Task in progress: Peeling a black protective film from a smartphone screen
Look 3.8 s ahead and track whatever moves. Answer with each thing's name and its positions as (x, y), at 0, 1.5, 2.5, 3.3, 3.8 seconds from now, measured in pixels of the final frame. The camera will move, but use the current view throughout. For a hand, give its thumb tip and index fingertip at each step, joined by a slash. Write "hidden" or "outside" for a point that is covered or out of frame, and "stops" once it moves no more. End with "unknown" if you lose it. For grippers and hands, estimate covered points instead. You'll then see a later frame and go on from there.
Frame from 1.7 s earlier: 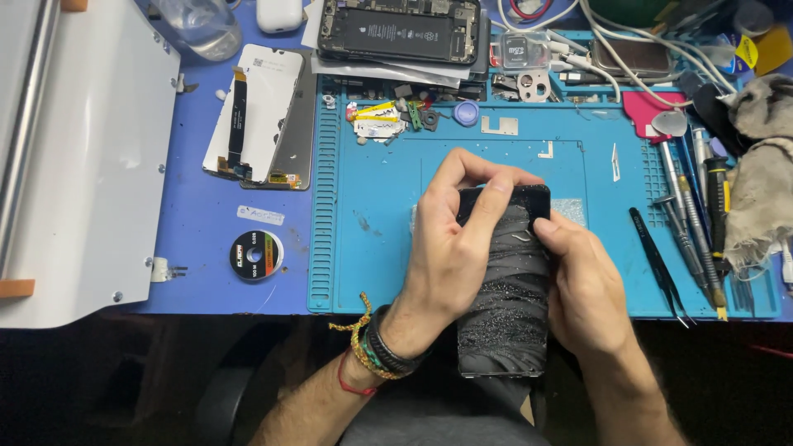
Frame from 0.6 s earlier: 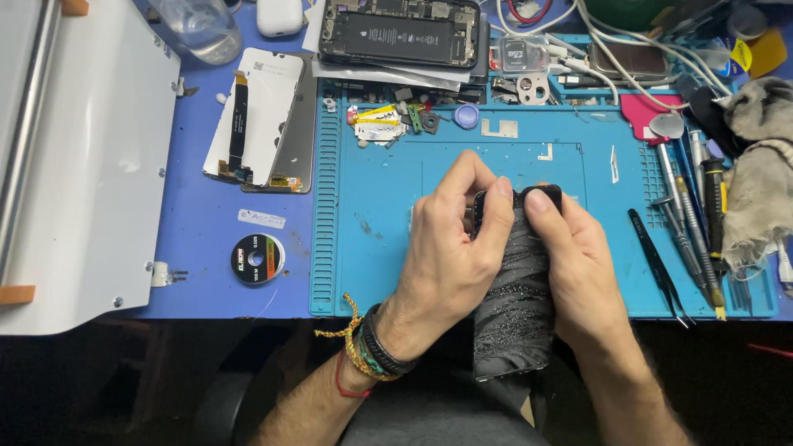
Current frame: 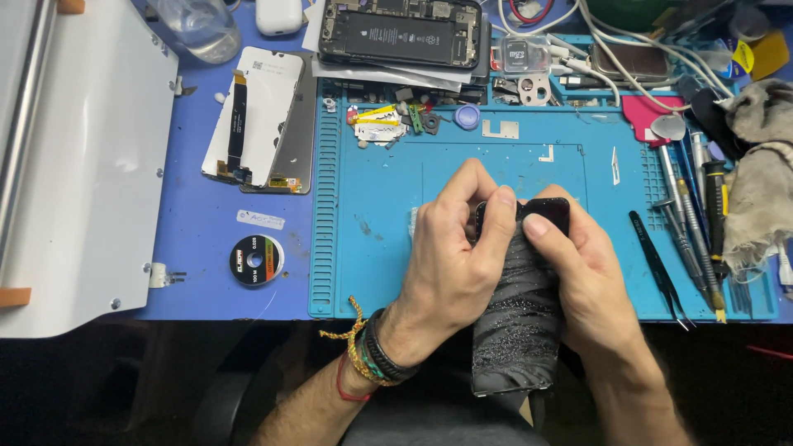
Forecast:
right hand: (532, 219)/(537, 236) (561, 217)/(509, 214) (546, 247)/(504, 201) (535, 234)/(503, 200) (536, 213)/(517, 237)

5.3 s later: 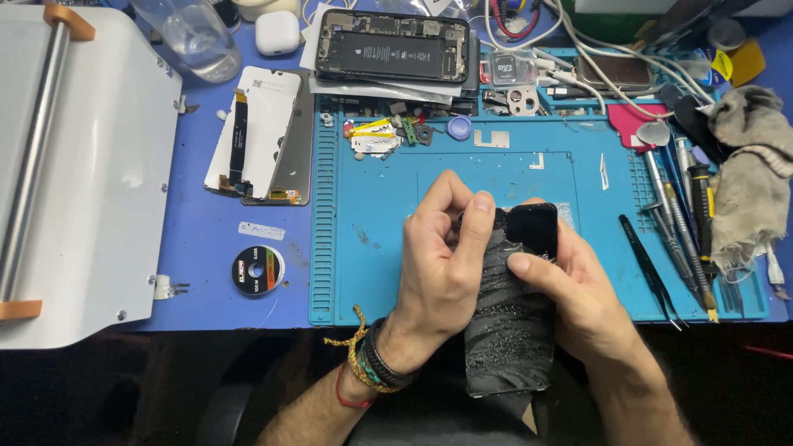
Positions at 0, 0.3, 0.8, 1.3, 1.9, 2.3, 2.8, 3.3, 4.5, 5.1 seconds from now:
black smartphone screen with gray film: (509, 299) (506, 298) (509, 294) (504, 294) (506, 292) (505, 289) (509, 302) (524, 289) (523, 302) (490, 307)
left hand: (488, 199)/(465, 234) (489, 199)/(466, 235) (489, 197)/(466, 233) (482, 190)/(458, 226) (481, 191)/(461, 230) (481, 189)/(460, 228) (485, 199)/(469, 234) (492, 197)/(481, 231) (479, 201)/(471, 241) (469, 201)/(440, 243)
right hand: (516, 256)/(509, 236) (517, 231)/(511, 239) (533, 227)/(501, 225) (523, 253)/(491, 225) (525, 247)/(496, 226) (529, 256)/(497, 224) (495, 240)/(516, 249) (529, 216)/(538, 215) (514, 230)/(542, 241) (540, 212)/(539, 250)

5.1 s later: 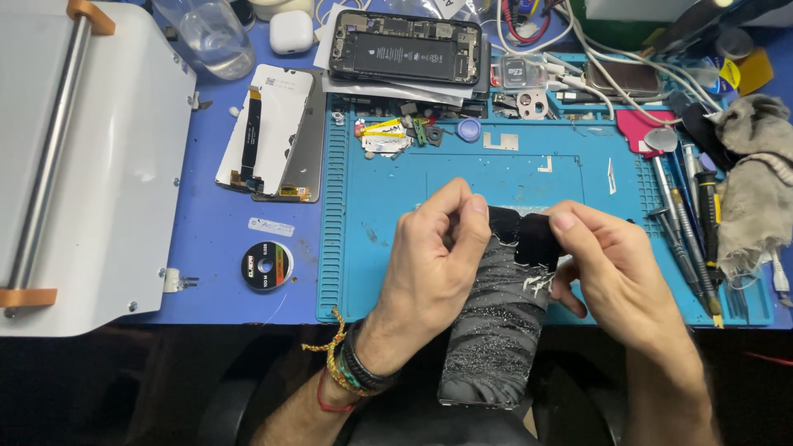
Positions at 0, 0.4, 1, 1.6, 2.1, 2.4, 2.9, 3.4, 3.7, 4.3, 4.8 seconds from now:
black smartphone screen with gray film: (502, 305) (502, 298) (503, 305) (515, 311) (550, 320) (547, 312) (558, 257) (503, 188) (441, 200) (431, 196) (431, 197)
left hand: (485, 199)/(455, 240) (486, 200)/(463, 239) (472, 189)/(452, 231) (529, 212)/(506, 235) (481, 200)/(478, 230) (518, 214)/(516, 236) (529, 303)/(527, 251) (344, 259)/(397, 146) (390, 166)/(491, 124) (364, 134)/(490, 135) (367, 130)/(487, 141)
right hand: (553, 212)/(550, 250) (538, 210)/(537, 235) (546, 212)/(545, 246) (557, 216)/(551, 245) (581, 218)/(578, 243) (582, 216)/(578, 244) (650, 193)/(636, 229) (541, 316)/(539, 260) (473, 322)/(465, 292) (522, 279)/(478, 321) (525, 276)/(484, 313)

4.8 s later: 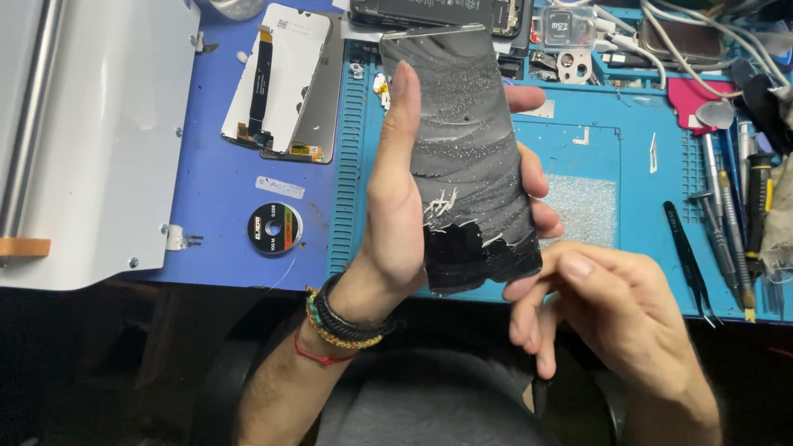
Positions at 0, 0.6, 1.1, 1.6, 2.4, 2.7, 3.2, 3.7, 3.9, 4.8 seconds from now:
black smartphone screen with gray film: (463, 162) (480, 174) (489, 177) (495, 180) (500, 180) (498, 184) (492, 175) (586, 249) (587, 263) (588, 241)
left hand: (399, 75)/(538, 99) (416, 89)/(551, 107) (442, 97)/(502, 113) (458, 101)/(558, 236) (469, 110)/(572, 147) (463, 108)/(573, 180) (452, 109)/(553, 107) (419, 296)/(542, 157) (544, 206)/(579, 193) (561, 169)/(537, 214)
right hand: (561, 257)/(508, 294) (515, 276)/(519, 294) (522, 269)/(532, 298) (523, 274)/(538, 304) (526, 255)/(537, 292) (533, 269)/(529, 291) (588, 237)/(531, 258) (703, 161)/(680, 191) (635, 164)/(634, 188) (582, 167)/(581, 150)

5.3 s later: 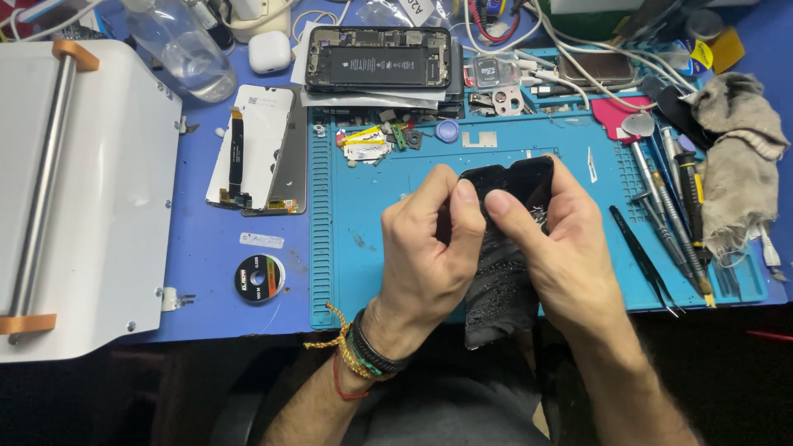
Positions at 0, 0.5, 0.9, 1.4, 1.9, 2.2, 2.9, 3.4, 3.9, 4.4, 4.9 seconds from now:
black smartphone screen with gray film: (502, 254) (503, 263) (493, 264) (487, 265) (489, 265) (493, 267) (491, 269) (490, 263) (496, 266) (490, 268) (489, 275)
left hand: (469, 190)/(452, 228) (461, 198)/(448, 237) (446, 197)/(439, 235) (441, 197)/(435, 235) (445, 198)/(441, 233) (445, 196)/(440, 233) (440, 199)/(439, 235) (445, 207)/(441, 239) (441, 201)/(441, 237) (437, 194)/(433, 233) (434, 189)/(433, 231)
right hand: (492, 196)/(499, 187) (488, 210)/(501, 202) (482, 202)/(481, 197) (482, 204)/(478, 195) (488, 203)/(484, 201) (491, 232)/(484, 189) (481, 244)/(489, 209) (487, 223)/(480, 206) (499, 229)/(481, 195) (500, 234)/(481, 188) (502, 240)/(478, 192)

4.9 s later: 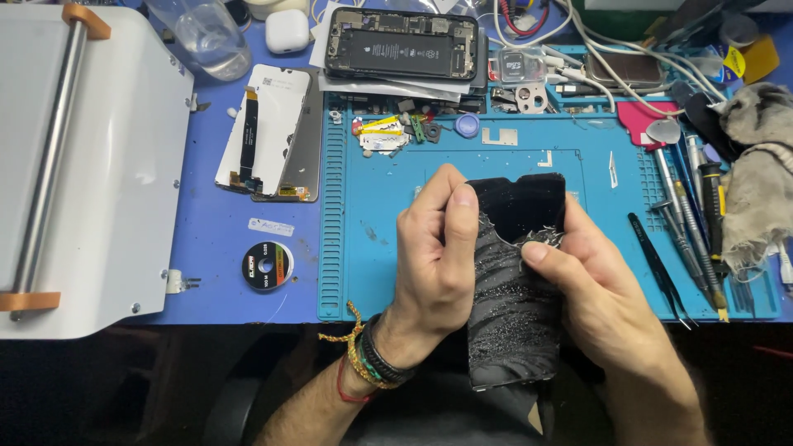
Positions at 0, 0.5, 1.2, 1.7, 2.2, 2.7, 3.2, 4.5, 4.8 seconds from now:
black smartphone screen with gray film: (513, 280) (510, 279) (509, 276) (497, 279) (495, 280) (493, 282) (492, 278) (497, 264) (491, 274)
left hand: (465, 188)/(458, 231) (469, 187)/(456, 229) (460, 183)/(450, 227) (447, 182)/(443, 226) (462, 175)/(449, 220) (466, 175)/(454, 218) (459, 174)/(452, 217) (448, 177)/(463, 175) (490, 188)/(455, 232)
right hand: (528, 245)/(502, 192) (533, 236)/(497, 188) (558, 235)/(508, 199) (521, 228)/(480, 205) (517, 219)/(490, 236) (508, 225)/(479, 234) (521, 222)/(495, 253) (533, 227)/(496, 237) (545, 221)/(499, 253)

